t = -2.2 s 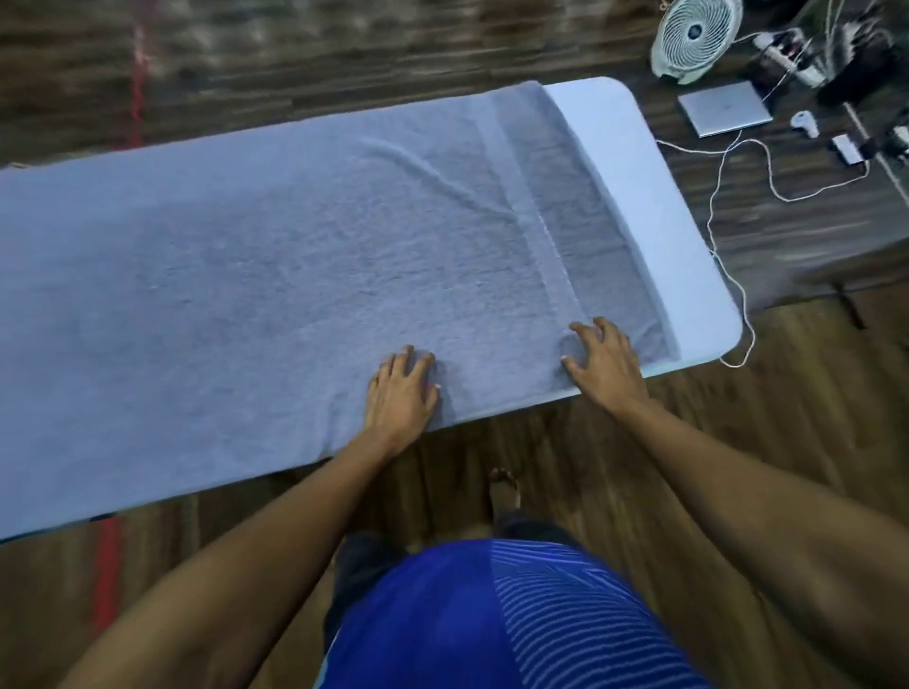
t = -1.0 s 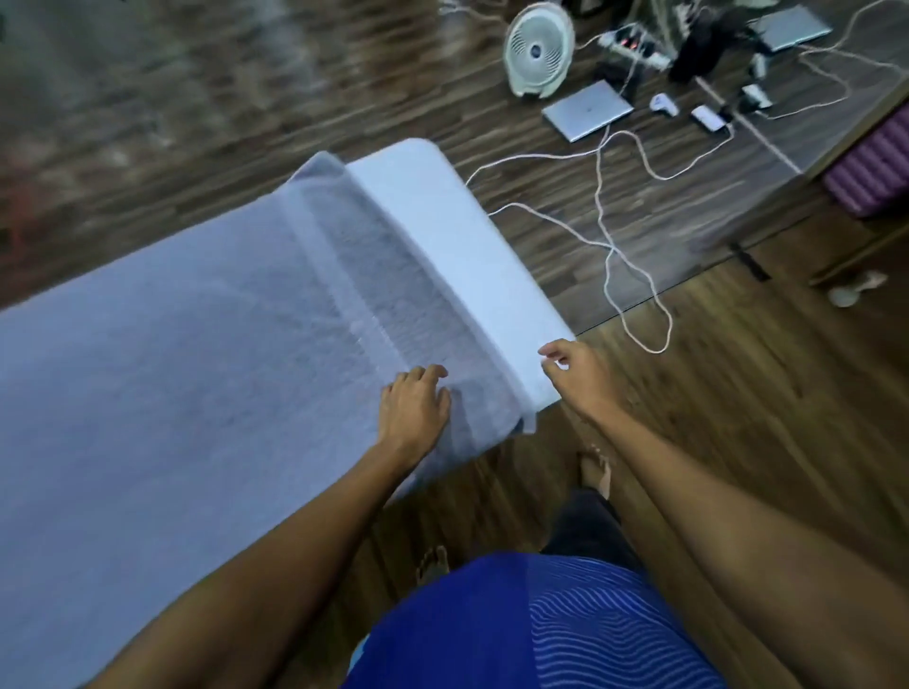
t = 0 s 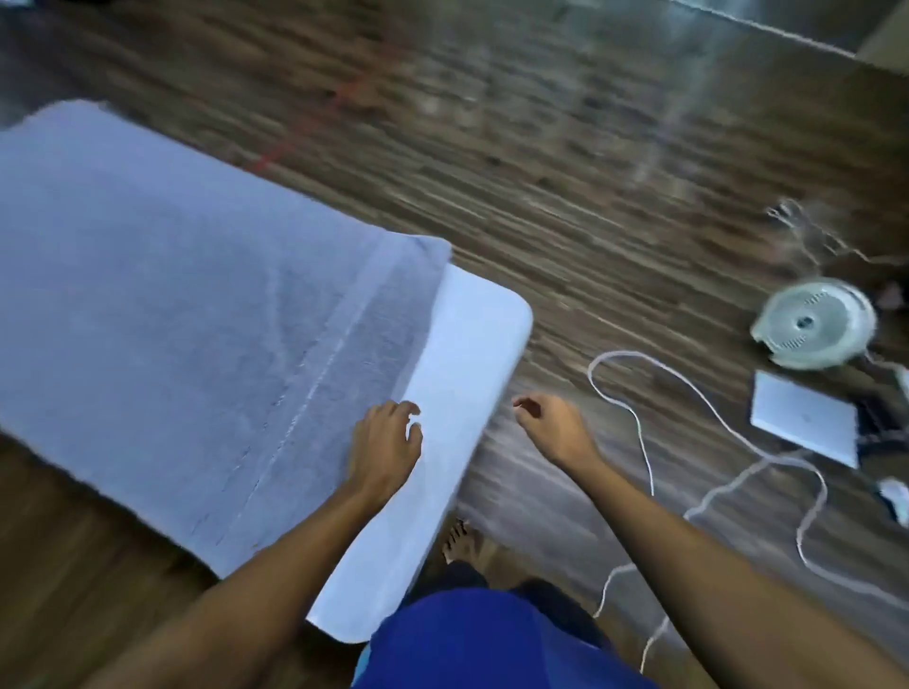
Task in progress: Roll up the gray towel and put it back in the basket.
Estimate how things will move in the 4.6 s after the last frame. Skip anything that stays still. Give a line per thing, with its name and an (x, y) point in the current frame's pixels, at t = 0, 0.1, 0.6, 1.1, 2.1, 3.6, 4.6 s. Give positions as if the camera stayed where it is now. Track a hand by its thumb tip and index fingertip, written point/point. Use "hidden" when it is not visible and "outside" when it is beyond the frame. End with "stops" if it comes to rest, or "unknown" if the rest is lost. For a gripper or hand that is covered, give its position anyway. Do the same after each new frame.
large gray towel: (192, 313) (192, 313) (192, 313) (194, 300) (237, 322) (250, 332) (259, 339)
left hand: (411, 424)/(414, 413) (379, 434)/(383, 426) (339, 525)/(321, 507) (325, 536)/(321, 522) (308, 585)/(314, 567) (333, 552)/(317, 542) (320, 539)/(302, 525)
right hand: (521, 410)/(512, 405) (502, 384)/(491, 381) (463, 306)/(439, 301) (445, 284)/(431, 289) (480, 295)/(473, 301) (472, 309)/(449, 305) (463, 308)/(441, 302)

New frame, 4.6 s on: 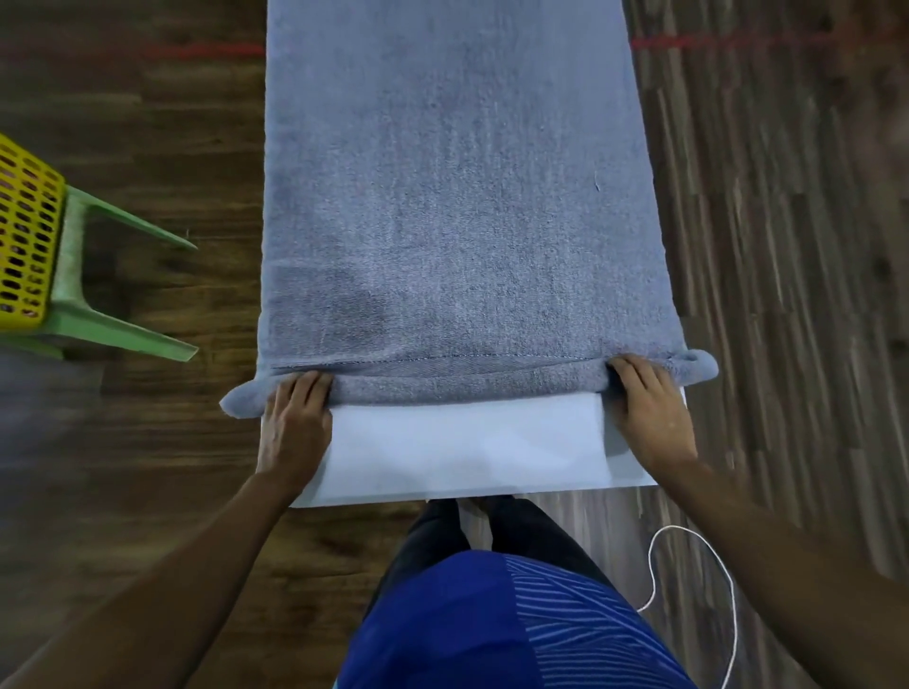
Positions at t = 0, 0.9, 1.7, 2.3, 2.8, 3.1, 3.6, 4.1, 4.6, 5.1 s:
left hand: (316, 408)/(321, 382) (319, 405)/(321, 378) (322, 382)/(327, 370) (322, 398)/(327, 366) (319, 365)/(321, 362) (320, 379)/(325, 368) (320, 388)/(326, 352) (329, 356)/(330, 350) (332, 335)/(328, 334) (332, 347)/(329, 349)
right hand: (628, 398)/(618, 367) (620, 371)/(614, 355) (618, 368)/(607, 345) (609, 379)/(605, 346) (620, 357)/(615, 346) (616, 366)/(607, 345) (607, 369)/(601, 345) (615, 346)/(607, 334) (606, 327)/(606, 315) (597, 332)/(592, 318)

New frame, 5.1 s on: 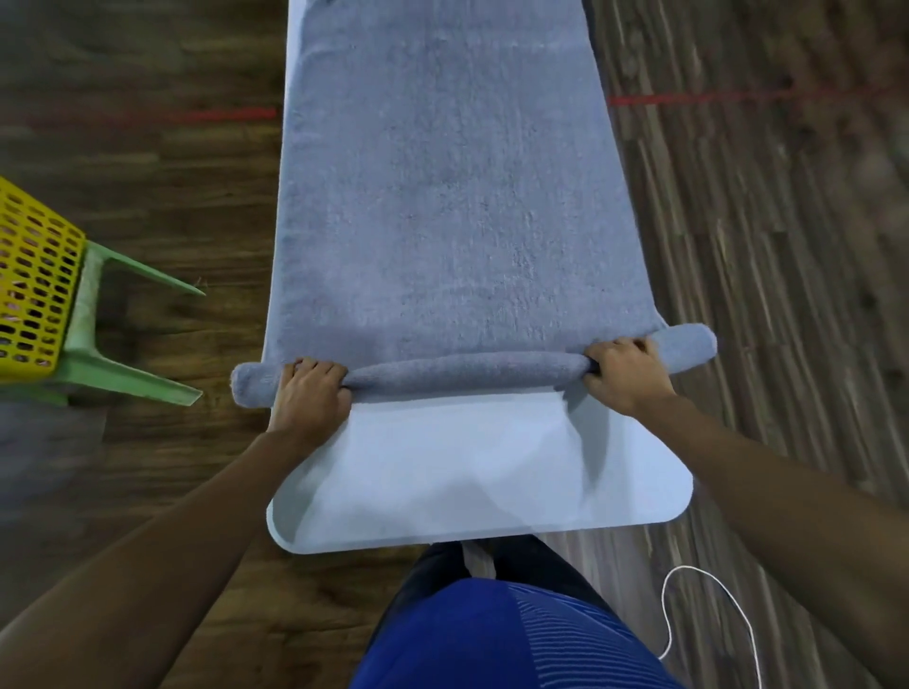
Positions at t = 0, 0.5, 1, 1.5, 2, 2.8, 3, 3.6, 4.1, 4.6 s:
large gray towel: (457, 256) (460, 251) (455, 255) (461, 273) (461, 282) (465, 305) (465, 300) (470, 312) (470, 319) (466, 333)
left hand: (339, 391)/(336, 393) (349, 419)/(353, 390) (340, 397)/(344, 385) (343, 391)/(341, 387) (345, 407)/(343, 413) (342, 393)/(340, 378) (346, 420)/(349, 385) (369, 427)/(359, 392) (349, 391)/(335, 366) (351, 386)/(342, 367)
right hand: (593, 371)/(588, 357) (594, 398)/(590, 350) (602, 396)/(592, 371) (598, 376)/(597, 357) (594, 395)/(593, 388) (609, 371)/(608, 357) (608, 402)/(596, 361) (611, 389)/(600, 357) (577, 411)/(587, 373) (572, 378)/(590, 350)

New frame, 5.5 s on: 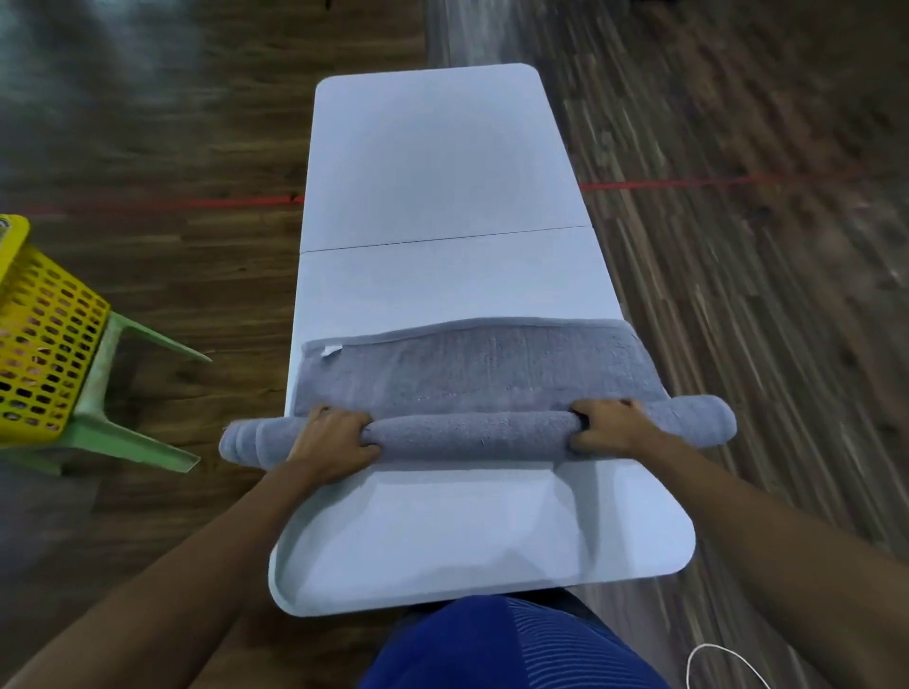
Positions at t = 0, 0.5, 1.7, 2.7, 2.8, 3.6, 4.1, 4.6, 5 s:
large gray towel: (476, 412) (476, 400) (475, 388) (468, 405) (456, 405) outside outside outside outside
left hand: (375, 444)/(363, 442) (379, 440)/(382, 412) (369, 415)/(343, 390) (373, 479)/(348, 448) (366, 489)/(341, 454) outside outside outside outside
right hand: (570, 443)/(569, 423) (569, 429)/(561, 399) (575, 404)/(597, 383) (437, 429)/(502, 370) (436, 428)/(488, 370) outside outside outside outside

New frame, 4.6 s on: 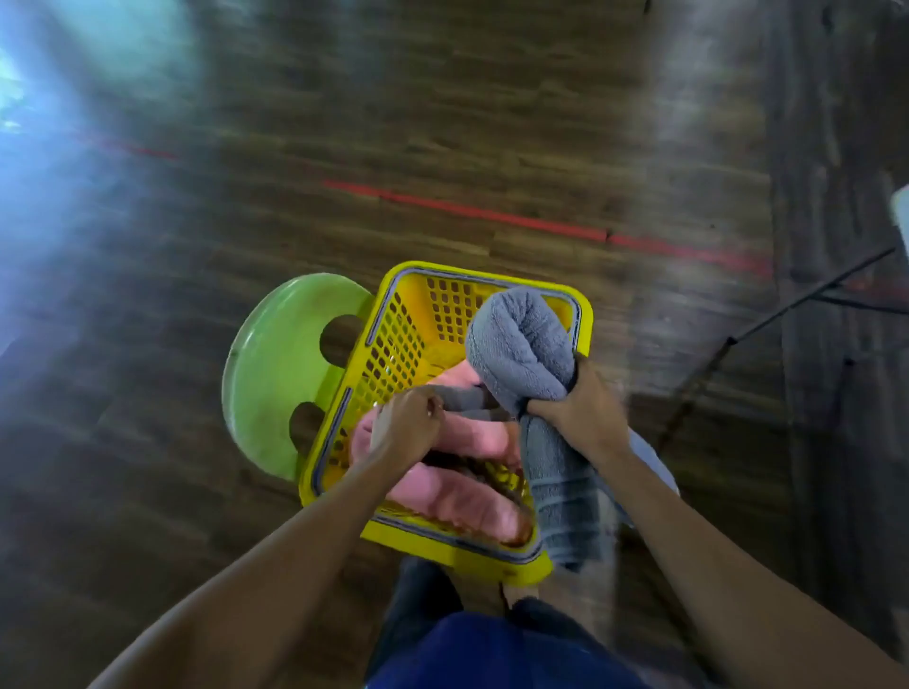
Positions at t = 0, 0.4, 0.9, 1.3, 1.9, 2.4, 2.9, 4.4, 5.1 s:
large gray towel: (545, 398) (490, 346) (491, 335) (479, 333) (475, 362) (475, 360) (474, 361) (422, 351) (422, 351)
rolled pink towel: (447, 476) (447, 476) (447, 476) (447, 476) (447, 476) (447, 476) (447, 476) (418, 445) (441, 331)
rolled gray towel: (462, 399) (462, 399) (459, 413) (479, 432) (469, 428) (444, 408) stops
rolled salmon-pink towel: (457, 375) (457, 375) (464, 383) (483, 403) (489, 412) (465, 401) stops
left hand: (435, 408)/(442, 410) (428, 380)/(426, 390) (479, 387)/(466, 375) (475, 428)/(486, 404) (476, 426)/(484, 407) (448, 389)/(453, 339) (444, 385)/(451, 341) (346, 389)/(353, 354) (368, 358)/(363, 330)
right hand: (523, 406)/(562, 360) (479, 358)/(516, 315) (484, 343)/(502, 303) (472, 350)/(471, 308) (478, 387)/(468, 346) (497, 391)/(507, 351) (505, 373)/(506, 351) (428, 493)/(438, 417) (466, 352)/(460, 308)

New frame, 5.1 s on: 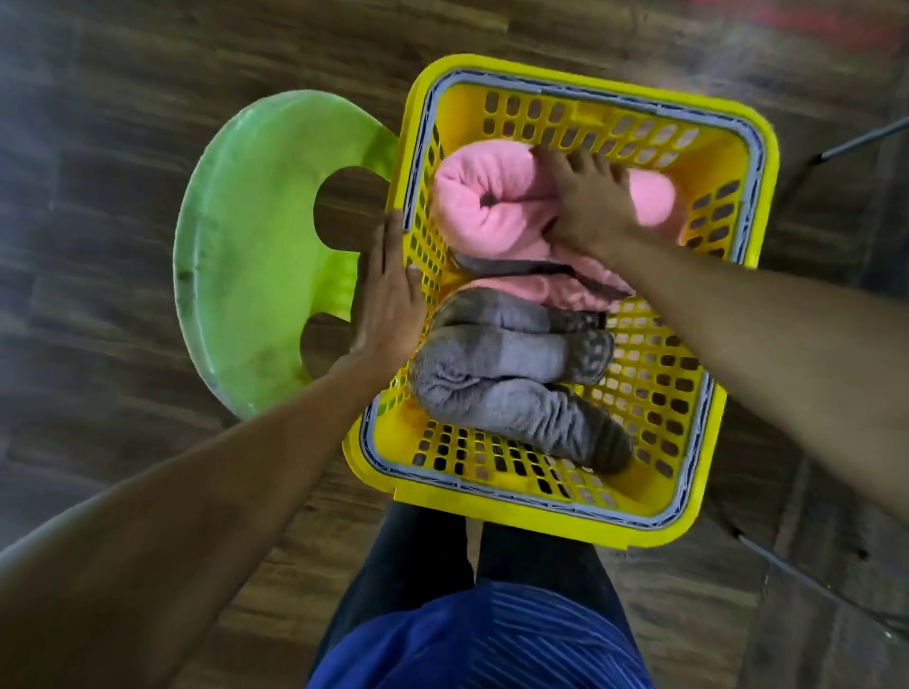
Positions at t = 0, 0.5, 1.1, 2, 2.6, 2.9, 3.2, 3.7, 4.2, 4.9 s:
rolled pink towel: (533, 206) (532, 218) (493, 264) stops
rolled gray towel: (511, 391) (511, 391) (507, 381) (537, 301) (551, 200) (554, 216) stops
rolled gray towel: (511, 311) (511, 311) (511, 311) (511, 311) (511, 311) (496, 362) (499, 366) (497, 372) (502, 368) (503, 362)
rolled salmon-pink towel: (533, 290) (533, 290) (533, 290) (533, 290) (533, 290) (533, 290) (482, 287) (472, 301) (466, 299) hidden
right hand: (551, 230)/(542, 151) (527, 230)/(534, 175) (493, 426)/(510, 340) (529, 321)/(550, 250) (526, 238)/(563, 160) (520, 355)/(542, 308) (502, 342)/(517, 283) (496, 336)/(500, 314) (542, 342)/(535, 314) (554, 332)/(540, 298)

